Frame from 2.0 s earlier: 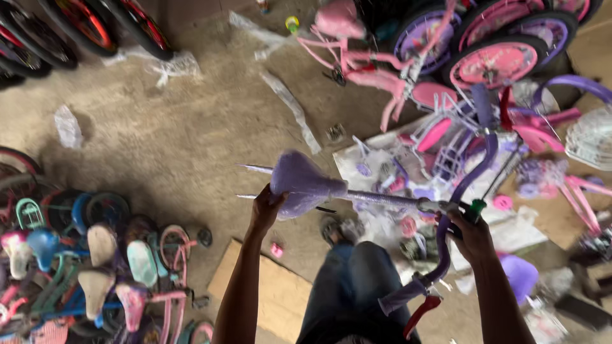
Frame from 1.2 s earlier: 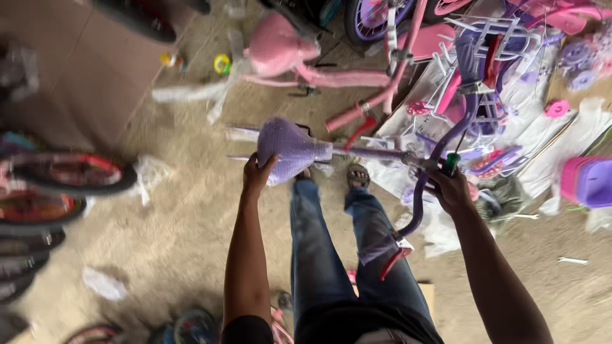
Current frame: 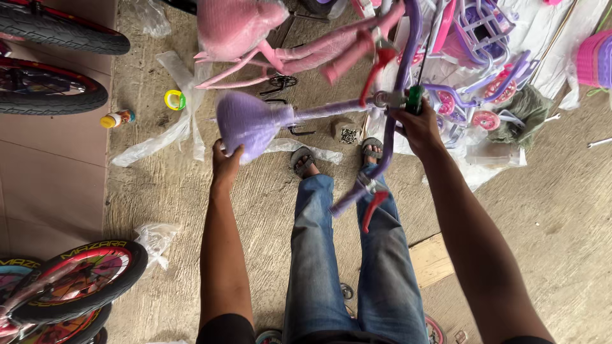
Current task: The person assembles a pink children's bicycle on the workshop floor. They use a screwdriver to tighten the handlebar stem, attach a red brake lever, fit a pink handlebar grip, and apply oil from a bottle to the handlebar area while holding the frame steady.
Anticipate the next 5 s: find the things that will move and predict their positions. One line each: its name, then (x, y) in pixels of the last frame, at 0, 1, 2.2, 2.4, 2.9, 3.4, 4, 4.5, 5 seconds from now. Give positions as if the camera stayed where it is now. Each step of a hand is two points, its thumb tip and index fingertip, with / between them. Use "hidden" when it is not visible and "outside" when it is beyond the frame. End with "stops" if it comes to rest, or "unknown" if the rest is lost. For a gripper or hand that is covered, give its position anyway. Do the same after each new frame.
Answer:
green-handled screwdriver: (416, 93) (450, 133) (553, 319) (564, 314) outside outside outside outside outside
left hand: (246, 140)/(224, 133) (276, 215)/(257, 199) (594, 310)/(582, 290) outside outside outside outside outside outside
right hand: (388, 102)/(399, 78) (425, 130)/(436, 111) (547, 333)/(534, 319) (563, 332)/(554, 311) outside/(610, 318) outside outside outside outside

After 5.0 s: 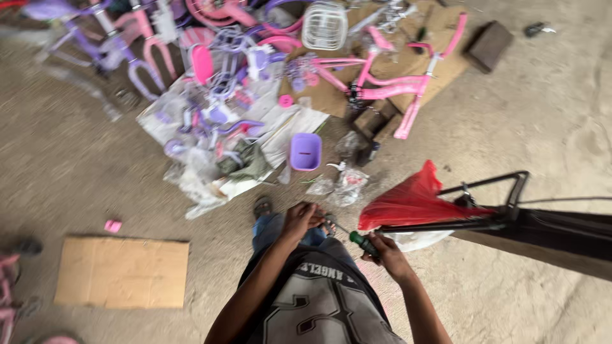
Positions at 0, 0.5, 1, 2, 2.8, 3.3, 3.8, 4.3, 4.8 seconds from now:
green-handled screwdriver: (355, 237) (339, 227) (338, 192) (334, 126) (336, 115) (329, 136) (328, 123) (335, 80) (313, 84)
bright pink children's bicycle frame: (390, 88) (390, 88) (390, 88) (390, 88) (390, 88) (393, 102) (396, 117) (386, 127) (387, 138)
left hand: (315, 203)/(321, 207) (299, 194)/(295, 205) (295, 160)/(302, 165) (283, 147)/(291, 141) (299, 106)/(309, 107) (292, 121)/(302, 125) (294, 108)/(303, 112) (336, 48)/(330, 58) (354, 71)/(337, 68)
right hand: (372, 234)/(364, 243) (353, 238)/(348, 234) (356, 189)/(349, 201) (344, 115)/(351, 125) (402, 73)/(411, 68) unknown

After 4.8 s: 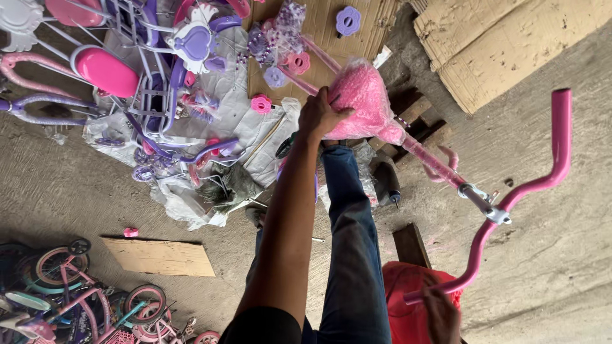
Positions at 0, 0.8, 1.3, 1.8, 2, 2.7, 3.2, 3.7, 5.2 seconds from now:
green-handled screwdriver: (286, 146) (280, 219) (264, 263) (253, 294) (249, 304) (251, 298) (250, 296) hidden hidden
bright pink children's bicycle frame: (421, 153) (443, 178) (310, 175) (251, 206) (249, 205) (253, 204) (246, 207) (233, 218) (222, 228)
left hand: (363, 108)/(332, 83) (336, 194)/(311, 170) (247, 252)/(239, 248) (224, 281)/(228, 276) (226, 276)/(233, 273) (224, 271)/(232, 269) (220, 272)/(223, 273) (207, 269)/(200, 263) (160, 243)/(127, 247)
right hand: (426, 290)/(426, 279) (540, 295)/(541, 280) (433, 235)/(433, 216) (316, 231)/(314, 223) (305, 222)/(304, 216) (296, 236)/(299, 229) (274, 244)/(276, 242) (247, 253)/(248, 237) (246, 260)/(244, 238)

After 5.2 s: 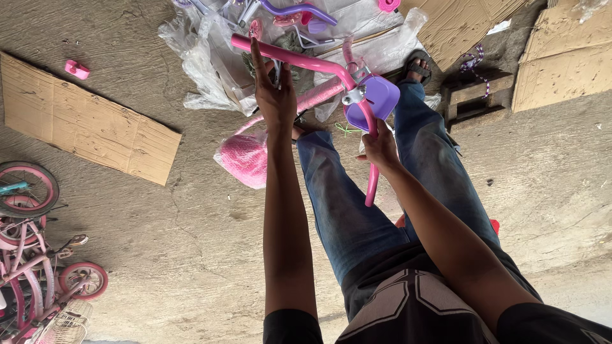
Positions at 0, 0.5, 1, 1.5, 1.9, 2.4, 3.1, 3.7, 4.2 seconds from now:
green-handled screwdriver: hidden (292, 97) (298, 97) (298, 96) (303, 98) (307, 97) (306, 102) hidden hidden
bright pink children's bicycle frame: (318, 96) (318, 95) (323, 93) (325, 92) (327, 92) (332, 91) (339, 88) (336, 97) (333, 98)
left hand: (288, 56)/(248, 32) (274, 55)/(245, 40) (274, 48)/(278, 51) (277, 47)/(274, 52) (282, 44)/(274, 54) (285, 54)/(257, 53) (283, 65)/(256, 63) (297, 104)/(286, 105) (304, 110)/(294, 113)
right hand: (361, 132)/(361, 111) (361, 129)/(360, 131) (368, 161)/(362, 156) (359, 154)/(357, 143) (346, 105)/(349, 102) (346, 105)/(357, 103) (349, 105)/(357, 106) (361, 142)/(362, 140) (364, 147)/(365, 143)

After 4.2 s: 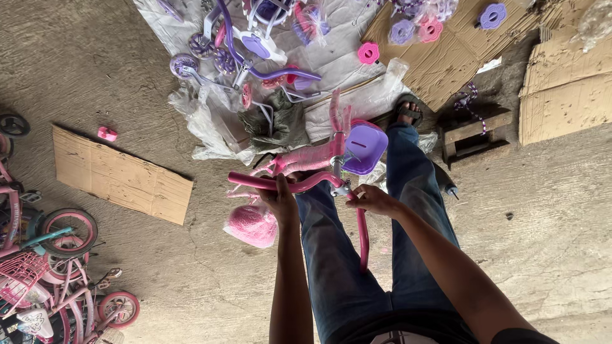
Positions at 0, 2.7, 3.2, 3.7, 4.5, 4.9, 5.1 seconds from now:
green-handled screwdriver: hidden hidden (356, 249) (338, 234) (325, 218) (314, 200) (314, 193)
bright pink children's bicycle frame: (308, 158) hidden (324, 175) (311, 163) (307, 160) (304, 156) (301, 156)
clear bag of pink and purple grips: hidden (341, 41) (379, 43) (395, 72) (389, 72) (378, 95) (377, 118)
right hand: (339, 203)/(345, 195) (347, 44)/(342, 38) (384, 53)/(390, 46) (404, 77)/(412, 70) (385, 82)/(389, 69) (378, 96)/(386, 94) (379, 115)/(391, 118)

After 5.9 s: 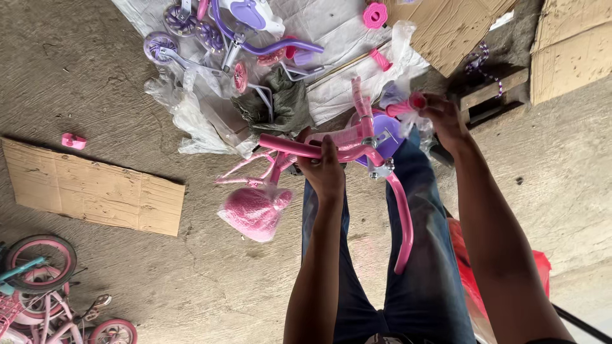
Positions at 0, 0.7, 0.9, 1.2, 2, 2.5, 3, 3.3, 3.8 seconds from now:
green-handled screwdriver: hidden hidden hidden hidden (317, 173) (287, 143) (312, 176) (339, 189) hidden
bright pink children's bicycle frame: (330, 141) (336, 142) (339, 143) (336, 142) (342, 147) (345, 165) (361, 171) (372, 184) (364, 178)
clear bag of pink and purple grips: (402, 105) (427, 93) (423, 107) (429, 113) (409, 45) hidden hidden hidden hidden
left hand: (328, 136)/(310, 126) (321, 140)/(301, 132) (322, 134)/(301, 125) (313, 122)/(294, 115) (294, 134)/(271, 129) (261, 77)/(258, 94) (349, 127)/(332, 118) (374, 155)/(366, 139) (373, 157)/(376, 156)
right hand: (409, 101)/(406, 92) (420, 95)/(428, 90) (429, 96)/(424, 90) (450, 93)/(437, 95) (428, 70)/(443, 32) (364, 240)/(368, 223) (354, 231)/(358, 217) (365, 242)/(364, 224) (367, 245)/(365, 239)

